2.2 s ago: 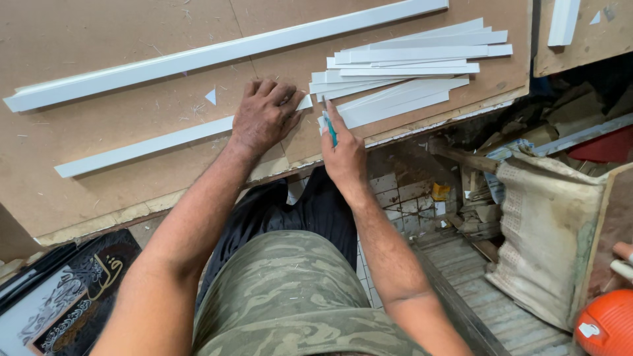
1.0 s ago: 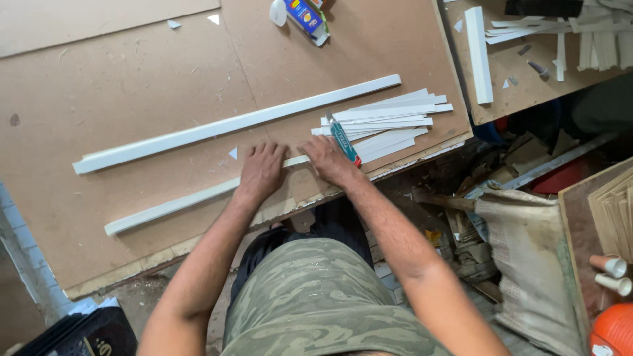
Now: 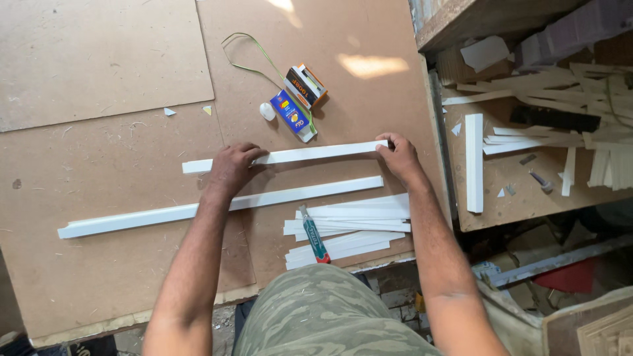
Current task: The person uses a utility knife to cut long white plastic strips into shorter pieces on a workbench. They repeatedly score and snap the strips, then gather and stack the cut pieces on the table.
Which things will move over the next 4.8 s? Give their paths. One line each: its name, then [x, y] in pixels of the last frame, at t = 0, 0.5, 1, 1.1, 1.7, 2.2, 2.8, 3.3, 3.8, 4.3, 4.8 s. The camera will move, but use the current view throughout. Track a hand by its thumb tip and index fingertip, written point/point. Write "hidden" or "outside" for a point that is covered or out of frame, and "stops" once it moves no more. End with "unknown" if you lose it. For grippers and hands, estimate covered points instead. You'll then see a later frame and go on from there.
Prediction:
bundle of medium-length white strips: [287, 156] [290, 156] [296, 144] stops
bundle of long white strips: [226, 206] [226, 206] [226, 206] [226, 206] [230, 196] [222, 204] [184, 210] [178, 211] [173, 211] [177, 208] [192, 208]
single white plastic strip: hidden [283, 155] [240, 216] [217, 221] [150, 209] hidden hidden hidden hidden hidden hidden
left hand: [268, 168]/[265, 154] [267, 167]/[260, 156] [211, 232]/[197, 223] [174, 240]/[164, 231] [90, 229]/[76, 210] [88, 236]/[81, 227] [50, 250]/[32, 239] [8, 247]/outside [0, 241]/outside [2, 241]/outside [23, 249]/[25, 235]
right hand: [376, 145]/[376, 138] [361, 148]/[372, 131] [288, 210]/[285, 202] [269, 219]/[263, 210] [189, 211]/[182, 192] [189, 214]/[183, 208] [100, 240]/[77, 225] [106, 230]/[88, 215] [107, 226]/[85, 209] [114, 222]/[87, 205] [108, 229]/[86, 207]

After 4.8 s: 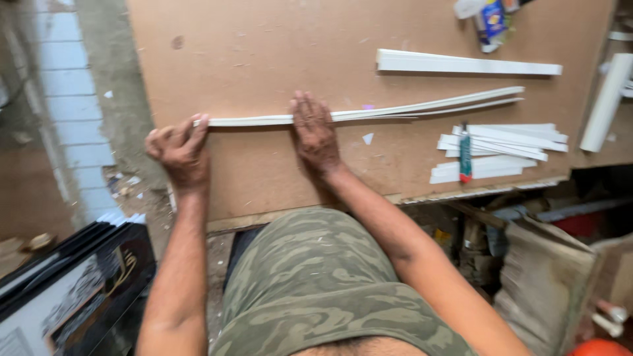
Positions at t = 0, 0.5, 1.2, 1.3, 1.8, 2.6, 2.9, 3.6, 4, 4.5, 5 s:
bundle of long white strips: [366, 115] [351, 115] [344, 107] [324, 118] [296, 129] [310, 125] [309, 123] [298, 120] [293, 119] [287, 120] [288, 121]
left hand: [197, 133]/[209, 115] [201, 131]/[207, 120] [187, 132]/[189, 123] [159, 143]/[162, 130] [135, 149]/[137, 140] [139, 144]/[139, 132] [142, 143]/[122, 135] [124, 143]/[114, 137] stops
right hand: [302, 122]/[291, 92] [413, 97]/[408, 80] [406, 107]/[402, 94] [389, 120]/[390, 111] [384, 120]/[394, 102] [352, 122]/[358, 126] [347, 121]/[353, 125] [339, 119]/[339, 118] [336, 117]/[336, 113] [340, 121]/[359, 105] [345, 121]/[351, 113]

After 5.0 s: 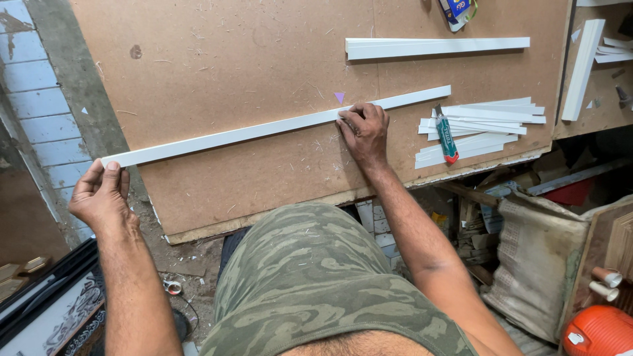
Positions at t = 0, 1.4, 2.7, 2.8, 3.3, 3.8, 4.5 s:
teal utility knife: [445, 135] [445, 135] [468, 133] [445, 138] [377, 126] [375, 129] [378, 133]
bundle of long white strips: [279, 127] [286, 125] [300, 128] stops
left hand: [113, 165]/[103, 161] [120, 159]/[94, 158] [345, 123]/[348, 113] [342, 121]/[343, 111] [344, 122]/[338, 117] [346, 126]/[337, 118] [351, 126]/[340, 120]
right hand: [336, 121]/[340, 113] [338, 117]/[342, 111] [454, 145]/[459, 133] [426, 147]/[423, 139] [356, 133]/[360, 112] [352, 137]/[356, 114] [354, 140]/[357, 117]

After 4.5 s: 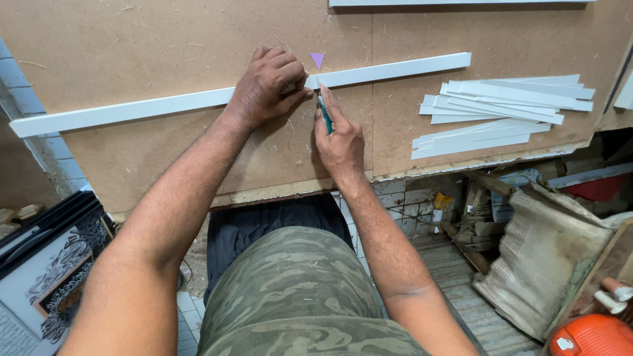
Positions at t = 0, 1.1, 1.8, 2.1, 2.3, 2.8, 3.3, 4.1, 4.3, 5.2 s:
right hand: [321, 115]/[325, 84] [324, 113]/[332, 84] [319, 111]/[324, 81] [318, 112]/[325, 81] [320, 122]/[326, 92] [325, 117]/[334, 89] [319, 112]/[324, 82] [325, 118]/[333, 90] [320, 112]/[328, 82] [321, 128]/[326, 98]

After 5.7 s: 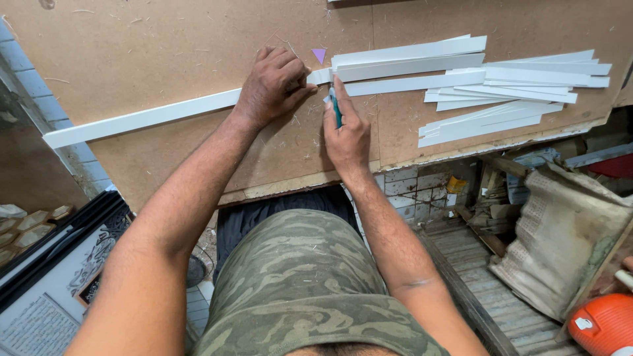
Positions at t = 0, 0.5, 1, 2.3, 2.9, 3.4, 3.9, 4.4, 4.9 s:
teal utility knife: [335, 107] [327, 104] [327, 121] [335, 118] [328, 106] [327, 115] [330, 121] [336, 103] [355, 91]
right hand: [329, 104]/[339, 74] [323, 105]/[327, 76] [323, 123]/[328, 93] [329, 117]/[336, 88] [323, 106]/[326, 74] [323, 114]/[327, 81] [325, 124]/[330, 95] [332, 100]/[341, 69] [348, 88]/[359, 61]

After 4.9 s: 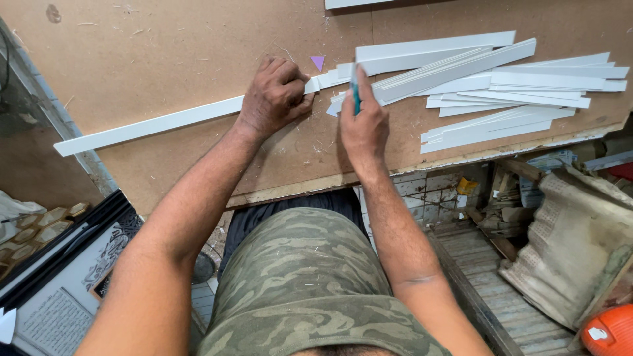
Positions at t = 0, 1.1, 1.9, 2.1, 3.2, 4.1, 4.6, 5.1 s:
teal utility knife: [356, 97] [325, 127] [326, 112] [326, 110] [326, 110] [332, 113] [327, 124] [335, 115]
right hand: [348, 94]/[360, 67] [322, 129]/[327, 100] [322, 109]/[323, 79] [323, 113]/[324, 82] [323, 110]/[324, 81] [326, 112]/[331, 84] [323, 125]/[326, 94] [332, 111]/[341, 83]

